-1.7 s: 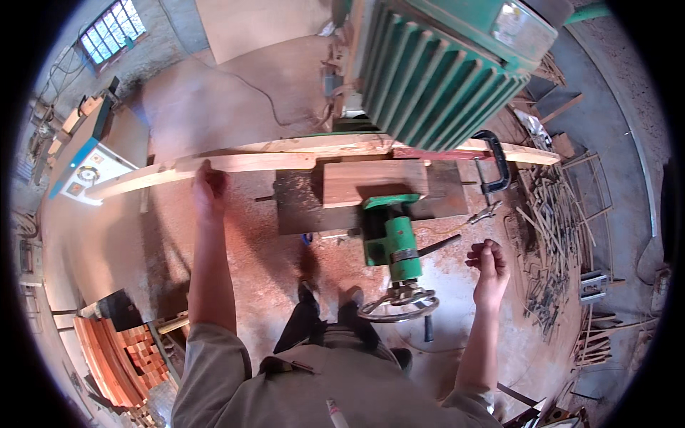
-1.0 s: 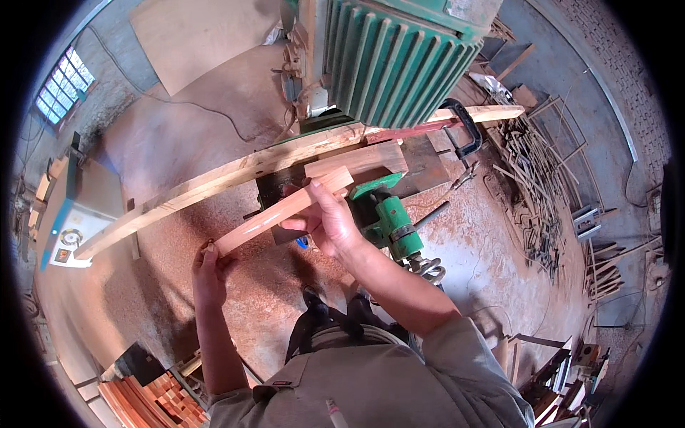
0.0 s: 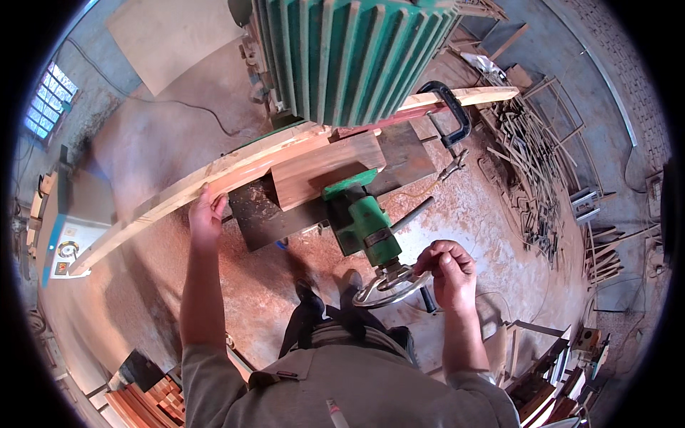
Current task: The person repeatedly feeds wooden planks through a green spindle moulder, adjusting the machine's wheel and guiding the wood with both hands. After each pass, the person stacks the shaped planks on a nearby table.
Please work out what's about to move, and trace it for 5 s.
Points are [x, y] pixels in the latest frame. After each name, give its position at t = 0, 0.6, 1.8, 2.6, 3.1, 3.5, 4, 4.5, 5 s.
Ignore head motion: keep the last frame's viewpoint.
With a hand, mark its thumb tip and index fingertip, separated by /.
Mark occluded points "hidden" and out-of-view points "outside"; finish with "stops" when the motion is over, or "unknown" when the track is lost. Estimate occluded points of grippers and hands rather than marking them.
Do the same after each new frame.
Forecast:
dark metal clamp lever: [412, 215] [412, 216] [330, 248] [330, 248] [330, 248] [330, 248] [330, 248] [330, 248] [403, 220]
long curved green feed lever: hidden hidden hidden hidden [577, 93] [543, 124] [521, 151] outside hidden
left hand: [206, 185]/[209, 184] [218, 181]/[221, 179] [221, 180]/[224, 181] [217, 181]/[220, 184] [217, 181]/[218, 184] [216, 183]/[218, 186] [215, 183]/[216, 186] [214, 186]/[219, 185] [222, 186]/[226, 184]
right hand: [445, 255]/[435, 251] [450, 193]/[438, 194] unknown

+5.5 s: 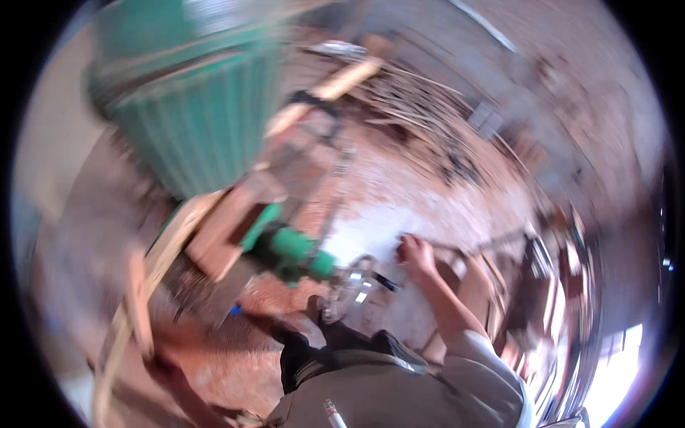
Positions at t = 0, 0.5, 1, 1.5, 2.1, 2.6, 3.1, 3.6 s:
short reddish wooden plank: [138, 303] [352, 302] [489, 332] [492, 355] [502, 371] [508, 374] stops
left hand: [154, 352]/[148, 347] [277, 332]/[282, 325] [451, 336]/[456, 326] [460, 361]/[466, 352] [429, 345]/[426, 338] [418, 344]/[415, 337] [425, 349]/[421, 341] [438, 359]/[435, 354]
right hand: [403, 237]/[397, 242] [394, 342]/[381, 321] [495, 338]/[487, 333] [488, 354]/[483, 354] [488, 390]/[491, 392] [496, 386]/[500, 388] [496, 386]/[506, 387] [499, 386]/[509, 387]

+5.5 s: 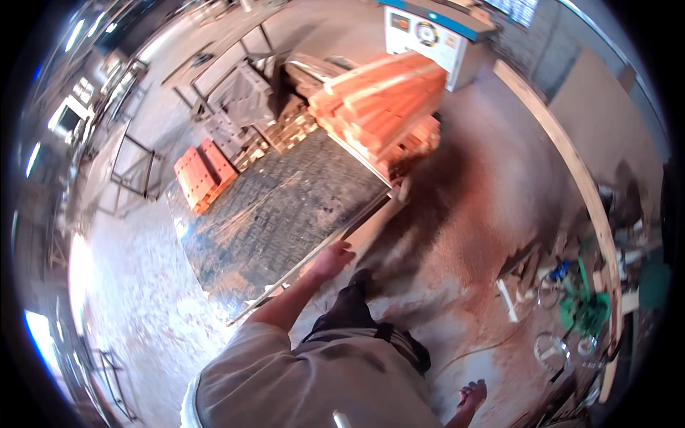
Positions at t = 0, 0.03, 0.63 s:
left hand: [348, 257]/[344, 249] [339, 245]/[334, 238] [221, 188]/[211, 184]
right hand: [476, 381]/[470, 382] [479, 379]/[473, 380] [474, 350]/[471, 349]

